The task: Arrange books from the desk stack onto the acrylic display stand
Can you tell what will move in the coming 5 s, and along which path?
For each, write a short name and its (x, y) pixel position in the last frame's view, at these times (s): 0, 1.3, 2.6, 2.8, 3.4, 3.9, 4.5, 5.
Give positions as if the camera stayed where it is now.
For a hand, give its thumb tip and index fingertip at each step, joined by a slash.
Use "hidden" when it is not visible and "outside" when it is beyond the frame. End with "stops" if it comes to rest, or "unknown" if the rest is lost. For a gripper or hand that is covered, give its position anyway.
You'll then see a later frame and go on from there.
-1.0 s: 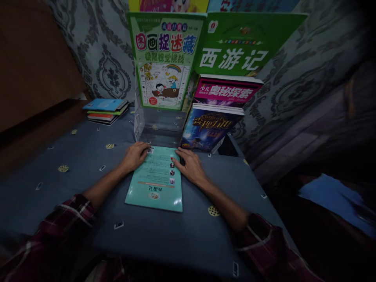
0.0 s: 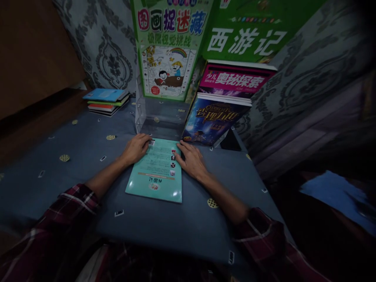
teal and white illustrated book: (157, 169) (157, 169) (160, 167) (161, 166) (156, 140) (160, 141) (154, 164) (156, 168)
left hand: (147, 143)/(153, 142) (146, 148)/(152, 143) (134, 188)/(152, 182) (133, 184)/(152, 179) (135, 142)/(135, 125) (144, 136)/(143, 133) (161, 139)/(150, 147) (163, 156)/(165, 154)
right hand: (174, 153)/(174, 144) (176, 183)/(171, 166) (177, 196)/(170, 172) (182, 184)/(170, 168) (176, 147)/(170, 140) (172, 151)/(167, 146) (187, 173)/(187, 165) (178, 167)/(170, 160)

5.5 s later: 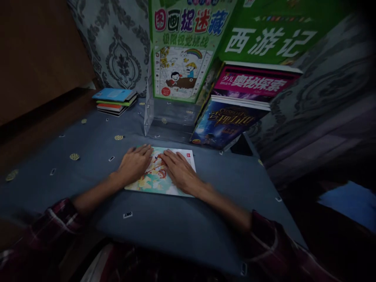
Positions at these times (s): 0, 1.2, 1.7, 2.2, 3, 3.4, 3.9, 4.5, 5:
teal and white illustrated book: (161, 170) (161, 170) (161, 170) (162, 170) (171, 151) (176, 170) (168, 182) stops
left hand: (150, 156)/(153, 150) (163, 173)/(167, 165) (146, 178)/(155, 168) (162, 165)/(164, 146) (177, 132)/(158, 132) (171, 184)/(161, 179) (166, 201)/(162, 187) (151, 165)/(153, 157) (158, 191)/(161, 170)
right hand: (165, 166)/(159, 155) (182, 194)/(186, 161) (182, 195)/(186, 161) (184, 197)/(186, 162) (188, 169)/(189, 151) (195, 165)/(186, 160) (200, 178)/(184, 172) (160, 186)/(159, 164) (183, 184)/(185, 164)

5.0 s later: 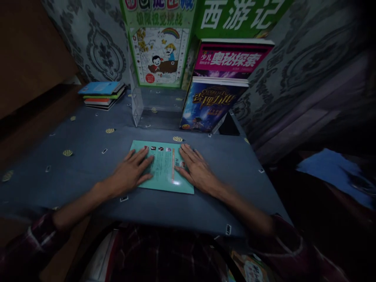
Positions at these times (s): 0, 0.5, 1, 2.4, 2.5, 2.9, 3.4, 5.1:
teal and white illustrated book: (160, 166) (158, 166) (158, 144) (150, 117) (150, 119) (150, 121) (151, 114) (153, 9)
left hand: (151, 175)/(153, 157) (151, 184)/(163, 176) (136, 151)/(144, 150) (131, 117)/(137, 117) (133, 119)/(137, 118) (137, 126)/(136, 124) (136, 118)/(135, 117) (136, 31)/(135, 35)
right hand: (175, 167)/(176, 149) (179, 164)/(176, 153) (186, 148)/(180, 143) (162, 133)/(163, 126) (162, 133)/(164, 127) (165, 132)/(164, 129) (166, 120)/(167, 117) outside

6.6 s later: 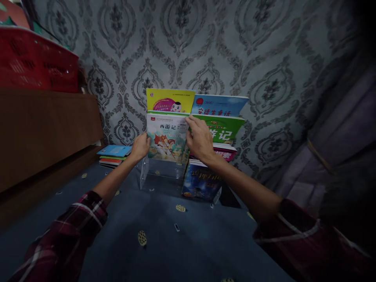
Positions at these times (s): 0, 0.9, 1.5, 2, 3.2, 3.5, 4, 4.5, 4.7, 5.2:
left hand: (148, 138)/(149, 140) (151, 138)/(152, 135) (149, 138)/(150, 135) (149, 138)/(148, 137) (187, 112)/(188, 113) (193, 121)/(194, 119) (163, 113)/(164, 116) (146, 141)/(146, 132) (137, 160)/(140, 154) (123, 156)/(120, 153)
right hand: (189, 131)/(181, 118) (177, 151)/(174, 142) (171, 156)/(169, 149) (185, 159)/(178, 153) (225, 139)/(228, 140) (226, 139)/(229, 140) (239, 150)/(240, 145) (170, 179)/(166, 172) (162, 200)/(156, 195) (162, 208)/(156, 207)

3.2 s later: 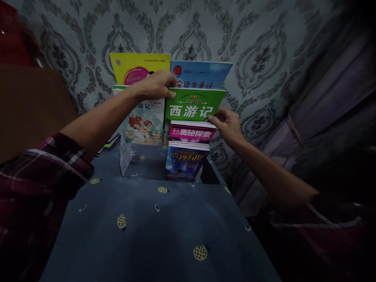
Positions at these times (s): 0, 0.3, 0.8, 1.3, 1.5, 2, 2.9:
thin light blue book: (67, 139) (67, 139) (67, 139) (67, 139) (67, 139) (90, 136) (82, 146)
left hand: (167, 87)/(168, 89) (171, 96)/(172, 94) (128, 85)/(133, 89) (122, 124)/(122, 114) (117, 146)/(119, 140) (103, 143)/(100, 140) (95, 157)/(97, 157)
right hand: (206, 117)/(210, 117) (207, 117)/(210, 117) (217, 126)/(219, 122) (147, 163)/(143, 156) (141, 184)/(137, 180) (143, 192)/(137, 191) (142, 192)/(136, 194)

